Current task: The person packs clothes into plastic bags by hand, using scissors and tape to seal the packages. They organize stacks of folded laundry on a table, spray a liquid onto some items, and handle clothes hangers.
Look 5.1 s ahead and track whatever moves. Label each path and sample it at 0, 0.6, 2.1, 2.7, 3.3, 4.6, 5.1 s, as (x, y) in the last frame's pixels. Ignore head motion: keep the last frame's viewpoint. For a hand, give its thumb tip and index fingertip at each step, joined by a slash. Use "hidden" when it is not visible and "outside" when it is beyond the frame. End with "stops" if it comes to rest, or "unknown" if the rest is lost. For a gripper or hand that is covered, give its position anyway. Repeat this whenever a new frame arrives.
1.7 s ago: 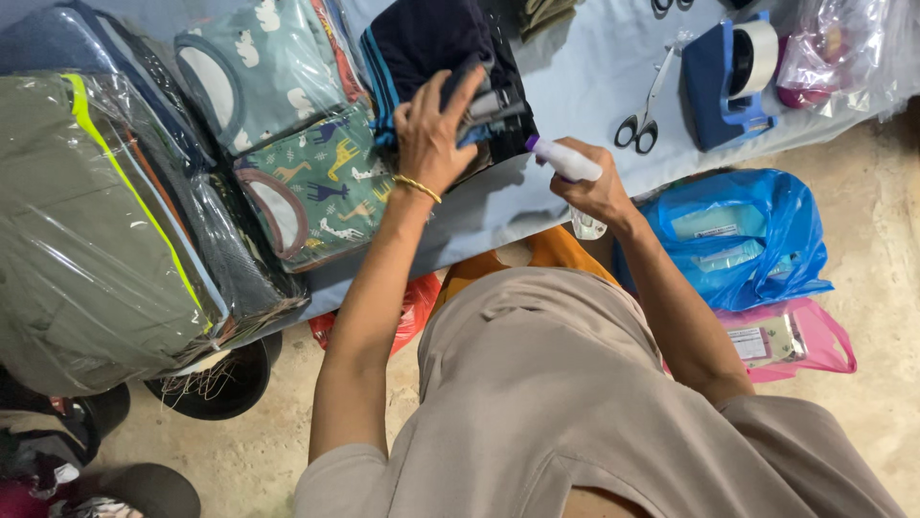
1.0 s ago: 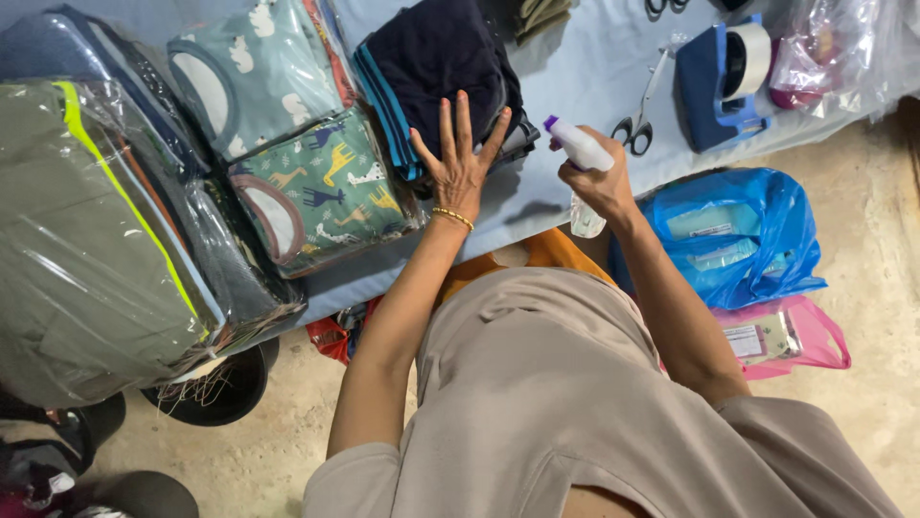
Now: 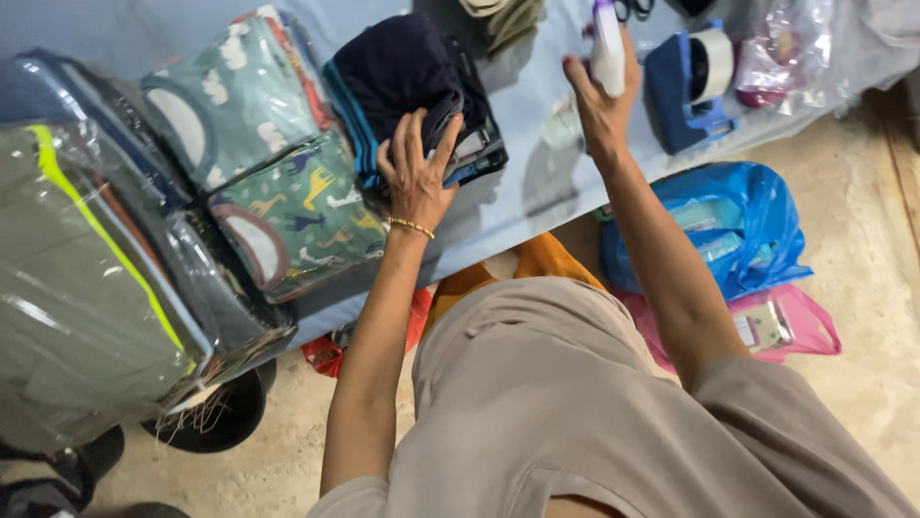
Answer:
clear spray bottle with white and purple head: (592, 83) (581, 37) (581, 37) (581, 37) (581, 37) (450, 206) (430, 230)
stack of underwear topped by navy pair with blue stripes: (410, 98) (427, 85) (369, 127) (522, 172) (582, 144) (461, 125) (461, 125)
stack of folded black underwear: hidden hidden hidden (426, 120) (426, 120) (380, 120) (341, 112)
left hand: (458, 185)/(457, 116) (459, 175)/(464, 109) (411, 230)/(430, 226) (457, 196)/(489, 186) (556, 171)/(533, 168) (361, 133)/(379, 155) (421, 167)/(391, 112)
right hand: (567, 60)/(587, 32) (587, 93)/(633, 34) (429, 120)/(430, 117) (590, 172)/(571, 146) (637, 128)/(661, 80) (426, 184)/(425, 174) (411, 208)/(420, 187)

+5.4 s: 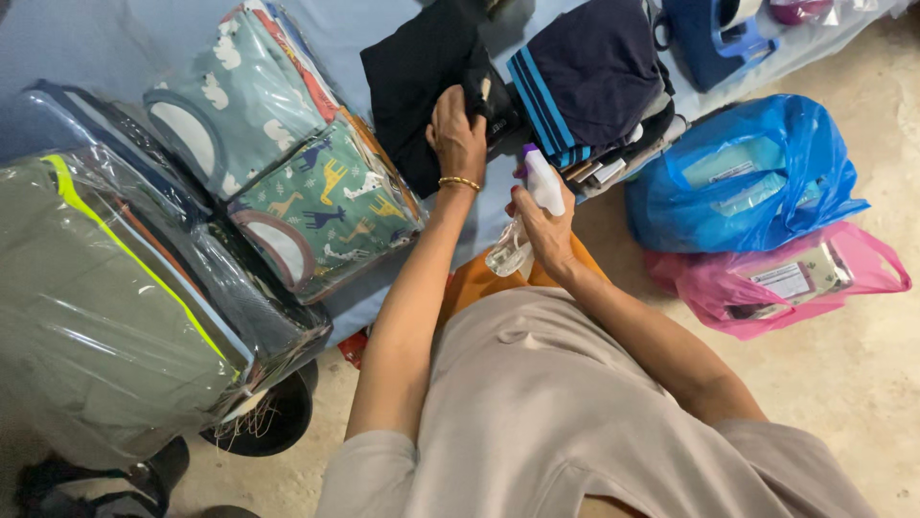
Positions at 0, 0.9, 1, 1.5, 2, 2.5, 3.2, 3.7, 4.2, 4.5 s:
clear spray bottle with white and purple head: (528, 213) (517, 212) (516, 213) (522, 215) (518, 206) (521, 213) (521, 218) (524, 217) (519, 186) (516, 186)
stack of folded black underwear: (431, 89) (427, 93) (433, 95) (431, 100) (429, 92) (434, 96) (445, 95) (431, 93) (426, 104) (434, 108)
left hand: (481, 111)/(461, 87) (478, 123)/(453, 93) (463, 112)/(431, 92) (485, 150)/(464, 93) (455, 126)/(428, 101) (487, 144)/(459, 99) (491, 158)/(474, 89) (484, 110)/(504, 94) (443, 125)/(471, 115) (456, 136)/(481, 124)
right hand: (517, 191)/(524, 160) (509, 190)/(513, 164) (508, 189)/(511, 163) (514, 188)/(516, 178) (512, 180)/(513, 162) (513, 184)/(513, 176) (512, 192)/(513, 180) (520, 194)/(522, 178) (512, 161)/(511, 144) (505, 161)/(505, 146)

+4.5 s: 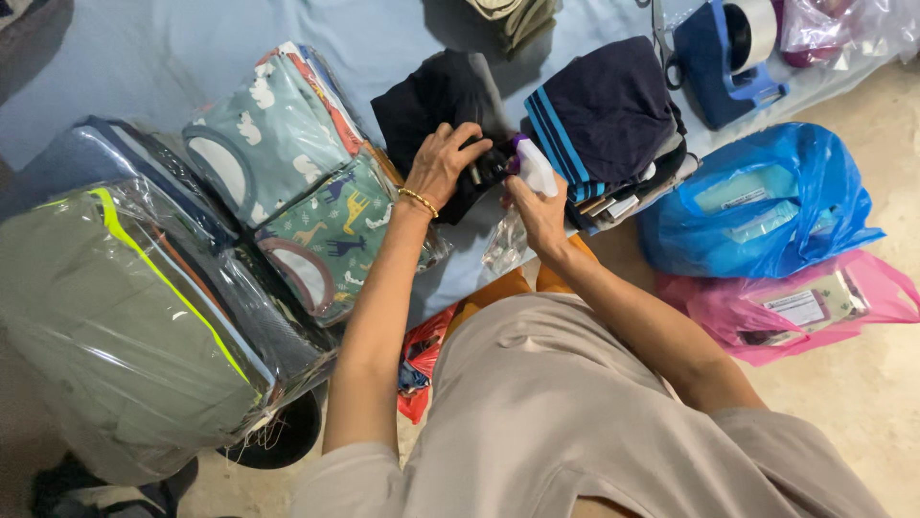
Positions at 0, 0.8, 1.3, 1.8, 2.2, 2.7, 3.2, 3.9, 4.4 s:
clear spray bottle with white and purple head: (522, 201) (521, 209) (517, 218) (650, 49) outside outside stops
stack of folded black underwear: (443, 127) (435, 127) (433, 127) (464, 127) (464, 127) (464, 127) (455, 137) (466, 119) (471, 118)
left hand: (464, 153)/(487, 142) (439, 164)/(459, 145) (457, 158)/(476, 139) (505, 150)/(491, 101) (513, 179)/(487, 146) (428, 141)/(380, 141) (403, 133)/(391, 138) (427, 161)/(377, 135) (466, 153)/(426, 118)
right hand: (510, 177)/(511, 162) (506, 183)/(509, 164) (498, 196)/(499, 175) (640, 8)/outside outside outside (482, 123)/(486, 97) (500, 106)/(490, 41) (472, 144)/(452, 86)

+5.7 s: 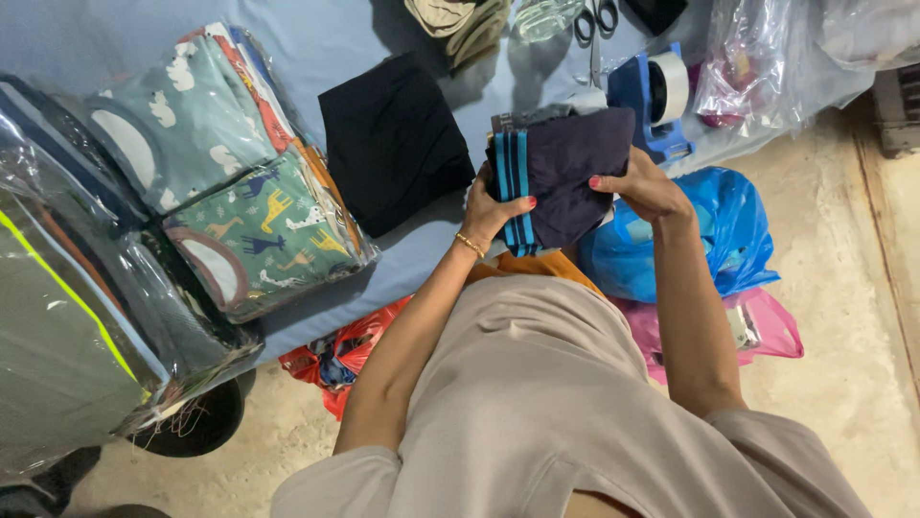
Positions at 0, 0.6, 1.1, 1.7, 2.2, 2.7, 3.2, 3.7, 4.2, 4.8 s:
stack of underwear topped by navy pair with blue stripes: (561, 178) (557, 175) (582, 98) (550, 106) stops
stack of folded black underwear: (397, 144) (397, 144) (397, 144) (397, 144) (397, 134) (362, 89) (360, 109) (240, 151) (240, 151) (287, 140)
bagged green giraffe-print shirts: (267, 233) (267, 233) (267, 233) (267, 233) (267, 233) (267, 233) (267, 233) (233, 271) (69, 208) outside
left hand: (534, 201)/(514, 164) (523, 199)/(491, 143) (517, 96)/(494, 49) (422, 200)/(433, 223) (384, 189)/(389, 203) (363, 145)/(357, 155) (391, 231)/(408, 234) (288, 305)/(278, 327) (169, 213)/(170, 245) (322, 147)/(300, 156)
right hand: (594, 186)/(589, 142) (583, 182)/(574, 156) (603, 131)/(592, 127) (581, 133)/(626, 107) (410, 128)/(429, 107) (386, 83)/(391, 65) (398, 108)/(418, 62) (321, 301)/(249, 258) (223, 204)/(163, 164) (355, 118)/(371, 110)

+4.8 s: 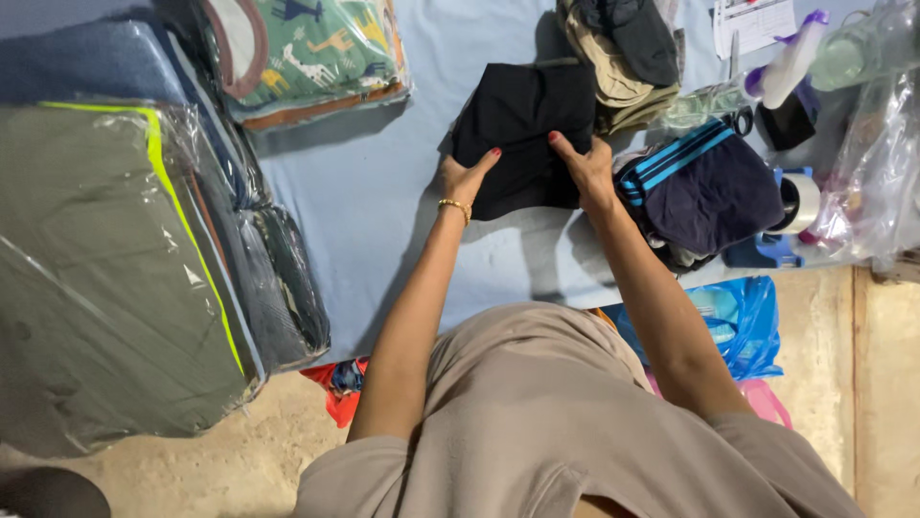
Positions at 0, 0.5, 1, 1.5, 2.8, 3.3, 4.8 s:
stack of folded black underwear: (523, 138) (471, 229) (458, 236) (452, 246) (480, 239) stops
left hand: (499, 148)/(462, 145) (434, 237)/(384, 232) (439, 230)/(447, 191) (439, 217)/(408, 188) (459, 199)/(470, 162) (465, 199)/(474, 140) (446, 191)/(421, 160)
right hand: (555, 136)/(562, 134) (494, 222)/(525, 187) (472, 248)/(460, 227) (481, 239)/(455, 197) (483, 253)/(494, 237) (479, 231)/(502, 209) (485, 234)/(519, 205)

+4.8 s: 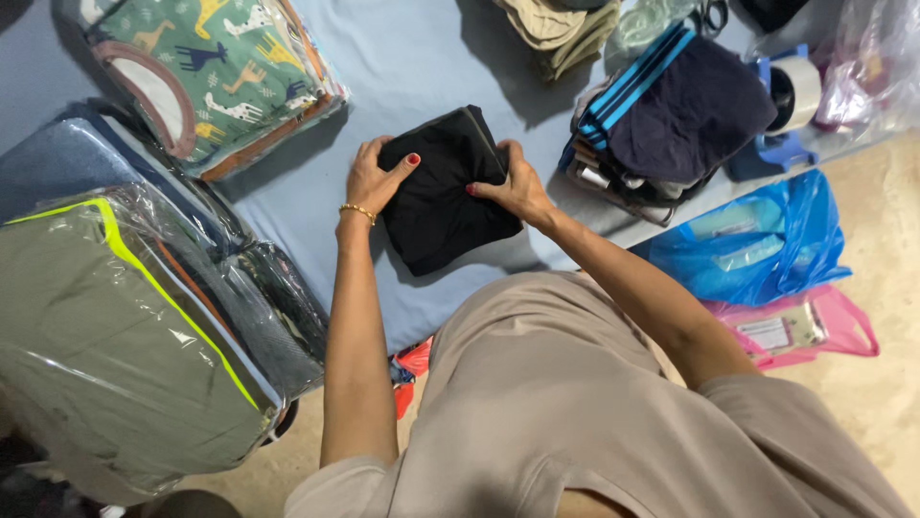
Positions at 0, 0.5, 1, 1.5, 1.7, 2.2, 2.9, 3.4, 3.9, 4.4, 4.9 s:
stack of folded black underwear: (447, 190) (468, 201) (463, 186) (446, 182) (439, 184) (444, 173) (446, 174) (442, 170) (461, 159) (462, 160) (460, 170)
left hand: (420, 161)/(390, 141) (429, 181)/(390, 166) (429, 202)/(383, 191) (412, 206)/(384, 207) (420, 211)/(395, 219) (420, 205)/(395, 203) (432, 206)/(413, 207) (414, 200)/(403, 197) (454, 194)/(427, 189) (431, 186)/(400, 190) (456, 204)/(450, 191)
right hand: (473, 189)/(499, 149) (494, 187)/(512, 150) (494, 174)/(516, 138) (480, 170)/(503, 126) (470, 161)/(466, 116) (454, 176)/(434, 126) (436, 143)/(414, 132) (439, 129)/(418, 92) (486, 154)/(501, 96) (482, 168)/(457, 156) (480, 176)/(465, 172)

